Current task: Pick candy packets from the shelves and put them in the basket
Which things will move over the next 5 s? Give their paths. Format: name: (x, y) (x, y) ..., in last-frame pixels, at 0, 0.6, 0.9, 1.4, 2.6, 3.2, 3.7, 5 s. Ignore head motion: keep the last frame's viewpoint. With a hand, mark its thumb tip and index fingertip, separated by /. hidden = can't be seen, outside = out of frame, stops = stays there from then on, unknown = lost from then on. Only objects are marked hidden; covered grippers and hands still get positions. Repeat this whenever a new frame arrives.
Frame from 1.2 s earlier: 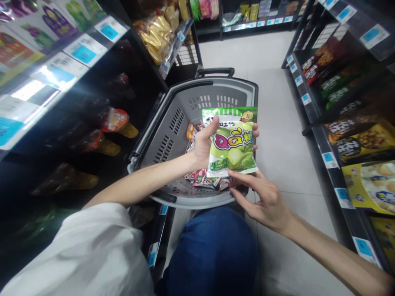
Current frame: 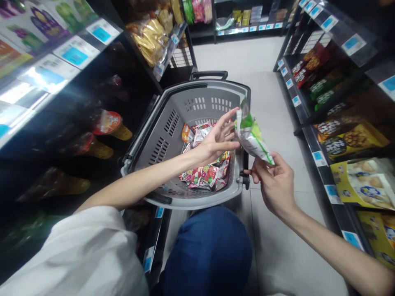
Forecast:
green QQ candy packet: (251, 136) (249, 144) (248, 141) (252, 140) (250, 142) (251, 143) (250, 147) (239, 158)
left hand: (242, 148)/(243, 107) (237, 124)/(236, 121) (236, 119)/(233, 116) (235, 118)/(231, 103) (232, 123)/(231, 113) (234, 124)/(229, 121) (237, 141)/(264, 136) (237, 151)/(233, 150)
right hand: (253, 157)/(258, 159) (252, 166)/(253, 176) (250, 165)/(252, 173) (249, 166)/(251, 173) (250, 168)/(251, 174) (252, 171)/(254, 175) (258, 178)/(254, 180) (243, 192)/(231, 188)

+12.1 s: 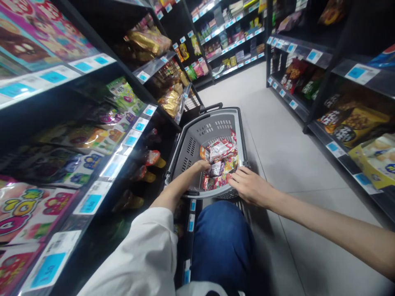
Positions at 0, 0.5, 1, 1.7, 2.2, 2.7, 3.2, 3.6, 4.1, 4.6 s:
red and white lychee QQ candy packet: hidden (220, 129) (254, 147) (241, 157) (242, 162) (242, 163) (243, 153) (228, 166) (224, 171) (225, 171)
left hand: (214, 169)/(211, 167) (211, 126)/(207, 129) (239, 134)/(235, 137) (233, 139)/(237, 143) (237, 143)/(242, 147) (238, 143)/(242, 147) (234, 141)/(235, 140) (225, 136)/(226, 139) (226, 135)/(230, 145) (227, 135)/(231, 143)
right hand: (237, 187)/(231, 183) (238, 192)/(229, 189) (257, 172)/(253, 175) (242, 181)/(247, 187) (245, 184)/(249, 191) (244, 183)/(248, 191) (249, 176)/(256, 183) (242, 186)/(243, 189) (238, 196)/(238, 199) (238, 195)/(236, 196)

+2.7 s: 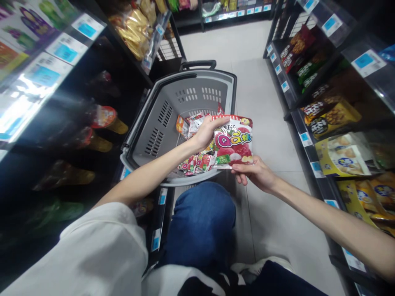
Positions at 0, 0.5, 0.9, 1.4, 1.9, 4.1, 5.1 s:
red and white lychee QQ candy packet: (233, 143) (237, 131) (218, 146) (212, 151) (212, 151) (85, 204) (93, 201)
gray plastic shopping basket: (182, 128) (182, 128) (182, 128) (182, 128) (182, 128) (198, 140) (197, 126)
left hand: (232, 118)/(235, 124) (229, 115)/(228, 113) (218, 105)/(219, 109) (221, 103)/(222, 118) (221, 103)/(223, 117) (36, 235)/(106, 185) (51, 201)/(112, 185)
right hand: (232, 167)/(234, 175) (239, 159)/(244, 168) (232, 172)/(233, 174) (225, 182)/(224, 185) (225, 180)/(223, 182) (224, 169)/(214, 173) (208, 182)/(217, 168)

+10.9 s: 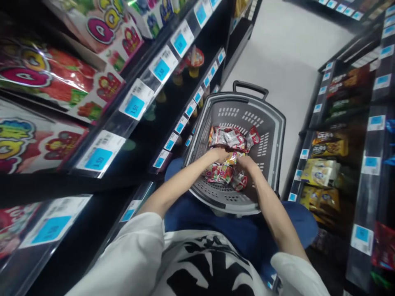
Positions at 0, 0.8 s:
red QQ candy packet: (233, 157) (248, 151)
left hand: (226, 162)/(228, 158) (242, 171)/(243, 162)
right hand: (234, 166)/(236, 163) (257, 136)/(254, 139)

